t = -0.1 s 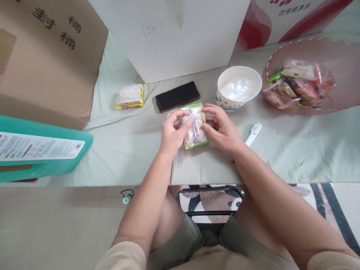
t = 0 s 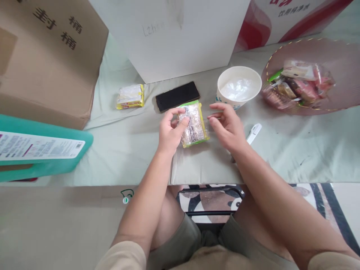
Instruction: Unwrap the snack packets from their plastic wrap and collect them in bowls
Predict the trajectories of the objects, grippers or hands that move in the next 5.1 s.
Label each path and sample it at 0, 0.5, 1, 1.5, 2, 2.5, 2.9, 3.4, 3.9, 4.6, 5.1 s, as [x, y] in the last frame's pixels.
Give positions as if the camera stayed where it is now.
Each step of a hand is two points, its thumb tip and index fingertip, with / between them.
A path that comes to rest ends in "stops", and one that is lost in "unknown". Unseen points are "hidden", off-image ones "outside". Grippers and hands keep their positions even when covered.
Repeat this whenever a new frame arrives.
plastic-wrapped green and yellow snack packets: [193, 124] [185, 122] [182, 117] [185, 118] [186, 119] [192, 122] [194, 120] [192, 121] [182, 116] [171, 114] [192, 119]
white utility knife: [251, 139] [246, 145] [230, 153] [223, 152] [225, 138] [215, 136] [205, 135] [204, 132] [199, 136] [210, 131] [226, 127]
left hand: [190, 118]/[184, 113] [179, 113]/[169, 108] [176, 108]/[168, 109] [182, 110]/[172, 108] [183, 109]/[173, 108] [190, 114]/[183, 109] [189, 115]/[184, 109] [187, 113]/[183, 109] [167, 109]/[168, 107] [148, 106]/[156, 108] [185, 115]/[176, 117]
right hand: [211, 120]/[208, 109] [253, 136]/[240, 127] [235, 144]/[225, 144] [231, 143]/[222, 142] [234, 139]/[230, 138] unknown

